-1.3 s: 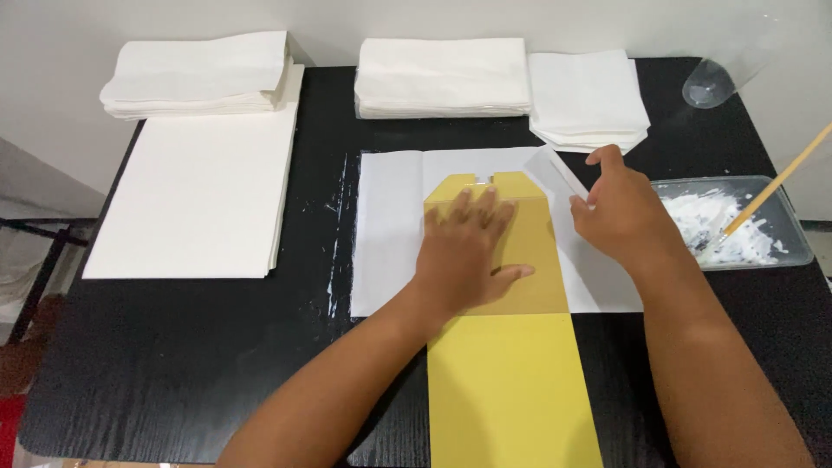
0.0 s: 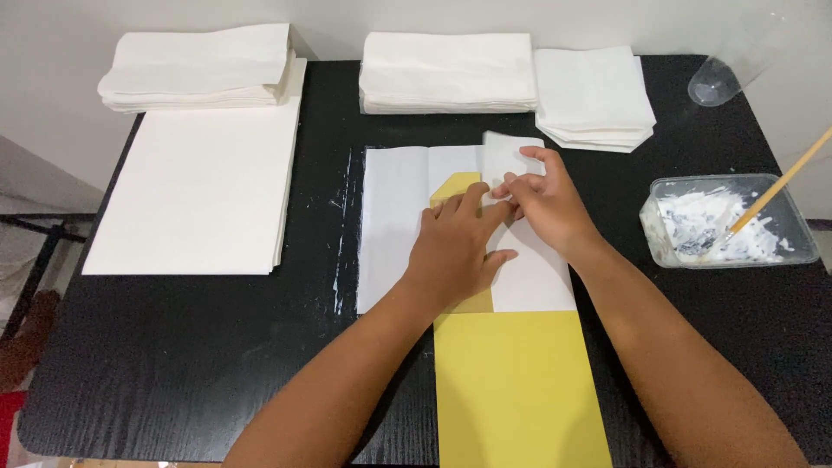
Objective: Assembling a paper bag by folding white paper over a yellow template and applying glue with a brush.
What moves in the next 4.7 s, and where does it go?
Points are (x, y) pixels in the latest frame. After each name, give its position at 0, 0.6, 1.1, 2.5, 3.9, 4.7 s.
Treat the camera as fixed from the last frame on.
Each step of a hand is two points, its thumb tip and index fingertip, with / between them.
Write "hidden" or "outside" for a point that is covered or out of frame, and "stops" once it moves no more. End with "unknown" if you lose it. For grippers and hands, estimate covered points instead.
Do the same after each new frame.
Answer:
white paper sheet: (478, 230) (474, 229) (473, 230) (461, 231) stops
left hand: (512, 255)/(504, 210) (506, 256)/(492, 210) (502, 259)/(491, 209) (419, 159)/(411, 137) (391, 176)/(378, 133) (375, 208)/(363, 150)
right hand: (509, 181)/(522, 153) (508, 189)/(509, 161) (518, 176)/(518, 151) (486, 163)/(480, 136) (485, 165)/(483, 135) (482, 166)/(487, 132)

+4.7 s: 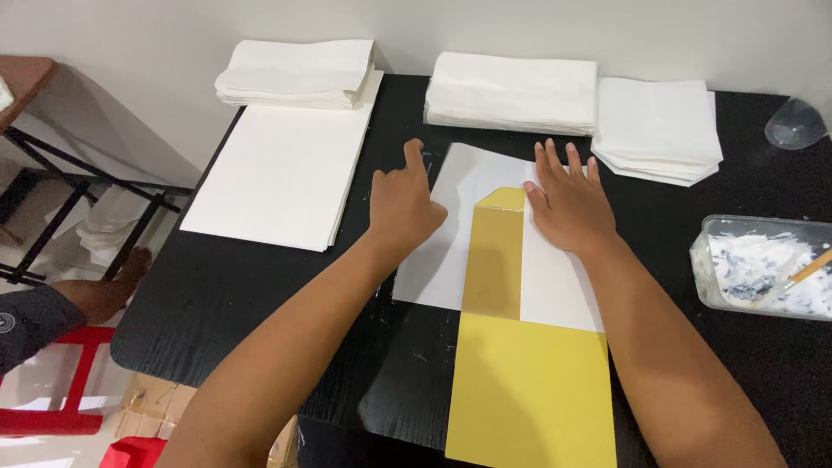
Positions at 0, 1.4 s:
white paper sheet: (499, 237) (524, 242)
left hand: (423, 207)/(419, 154) (477, 298)/(451, 241)

